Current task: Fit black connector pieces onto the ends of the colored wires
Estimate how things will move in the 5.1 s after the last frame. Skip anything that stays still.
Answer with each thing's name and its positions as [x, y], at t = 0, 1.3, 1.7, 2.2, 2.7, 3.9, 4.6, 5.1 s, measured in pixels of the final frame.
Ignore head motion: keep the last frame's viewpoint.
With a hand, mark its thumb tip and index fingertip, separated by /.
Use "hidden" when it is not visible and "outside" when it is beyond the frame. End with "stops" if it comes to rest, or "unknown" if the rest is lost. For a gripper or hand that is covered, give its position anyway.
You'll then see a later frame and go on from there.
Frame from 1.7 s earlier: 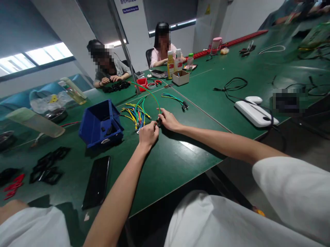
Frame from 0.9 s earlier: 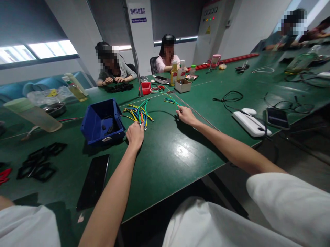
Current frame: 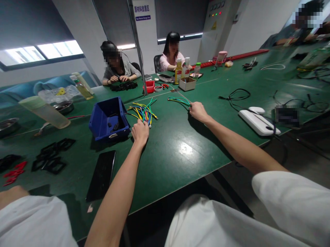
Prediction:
yellow-green wire with ring terminal: hidden hidden [159, 105] [172, 108] [170, 108] [168, 109] [168, 109] [169, 106]
black connector sleeve: hidden hidden hidden hidden hidden hidden [117, 119] [106, 115]
left hand: [145, 122]/[143, 123] [142, 120]/[140, 118] [155, 123]/[153, 120] [162, 127]/[162, 126] [158, 127]/[157, 126] [118, 121]/[118, 118] [119, 120]/[118, 117] [109, 115]/[108, 111]
right hand: [190, 109]/[191, 110] [184, 107]/[184, 108] [160, 111]/[157, 115] [164, 110]/[164, 114] [162, 115]/[165, 116] stops

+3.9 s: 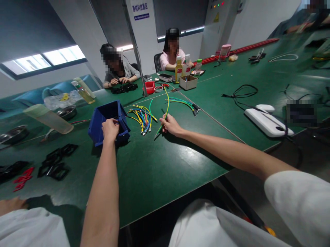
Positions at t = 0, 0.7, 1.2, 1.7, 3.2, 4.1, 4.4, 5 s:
yellow-green wire with ring terminal: [167, 110] [167, 111] [168, 108] [168, 108] [175, 109] [181, 107] stops
black connector sleeve: hidden [116, 123] [104, 119] [103, 124] [144, 133] [147, 134] stops
left hand: [118, 125]/[118, 122] [118, 124]/[117, 121] [107, 120]/[106, 115] [106, 125]/[101, 118] [149, 134]/[148, 132] [151, 135]/[150, 133] [152, 135]/[151, 133] [154, 135]/[153, 133]
right hand: [160, 119]/[163, 120] [160, 119]/[163, 120] [160, 119]/[163, 120] [160, 119]/[163, 120] [163, 118]/[169, 117] stops

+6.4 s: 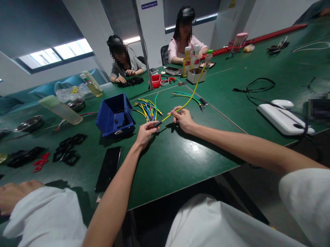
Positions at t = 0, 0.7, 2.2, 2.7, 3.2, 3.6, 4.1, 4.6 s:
left hand: [158, 129]/[159, 122] [159, 129]/[159, 122] [162, 129]/[161, 122] [163, 130]/[162, 122] [163, 130]/[163, 122] [164, 130]/[163, 122] [165, 128]/[163, 124] [162, 127]/[163, 126]

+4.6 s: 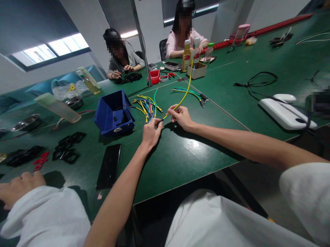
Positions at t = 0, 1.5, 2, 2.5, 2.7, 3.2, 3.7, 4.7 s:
yellow-green wire with ring terminal: [188, 90] [177, 96] [175, 96] [160, 97] [162, 96] [163, 95] [166, 94] [167, 88]
black connector sleeve: [158, 123] [170, 129] [168, 129] [164, 127] [164, 126] [165, 124] [166, 124] [169, 121]
left hand: [162, 123]/[162, 123] [172, 128]/[171, 130] [171, 128]/[168, 130] [167, 123]/[166, 126] [166, 123]/[165, 125] [167, 126]/[166, 125] [167, 124]/[164, 123] [133, 110]/[134, 107]
right hand: [167, 110]/[169, 111] [168, 110]/[169, 105] [167, 111]/[167, 105] [162, 123]/[159, 112] [162, 122]/[159, 112] [164, 121]/[159, 111] [161, 118]/[165, 121] [168, 117]/[167, 115]

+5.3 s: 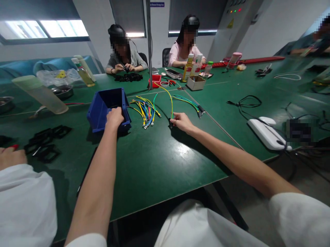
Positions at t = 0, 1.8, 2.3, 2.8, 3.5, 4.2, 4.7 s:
yellow-green wire with ring terminal: [171, 97] hidden [186, 98] stops
black connector sleeve: [172, 124] hidden [198, 113] [197, 115] stops

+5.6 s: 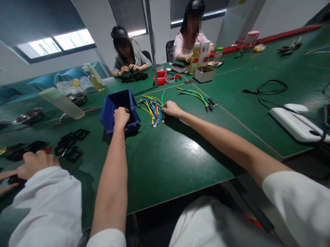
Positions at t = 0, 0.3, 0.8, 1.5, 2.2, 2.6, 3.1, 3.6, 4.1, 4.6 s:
yellow-green wire with ring terminal: [156, 99] [155, 97] [157, 93] [161, 92] [159, 93] [159, 93] [158, 93] [158, 94] [156, 94] [162, 93]
right hand: [164, 110]/[164, 111] [162, 107]/[161, 108] [162, 105]/[162, 106] [163, 104]/[163, 104] [163, 104]/[162, 105] [162, 105]/[162, 106] [162, 105]/[162, 106] [162, 105]/[162, 107] [161, 107]/[161, 107] [165, 109]/[165, 110]

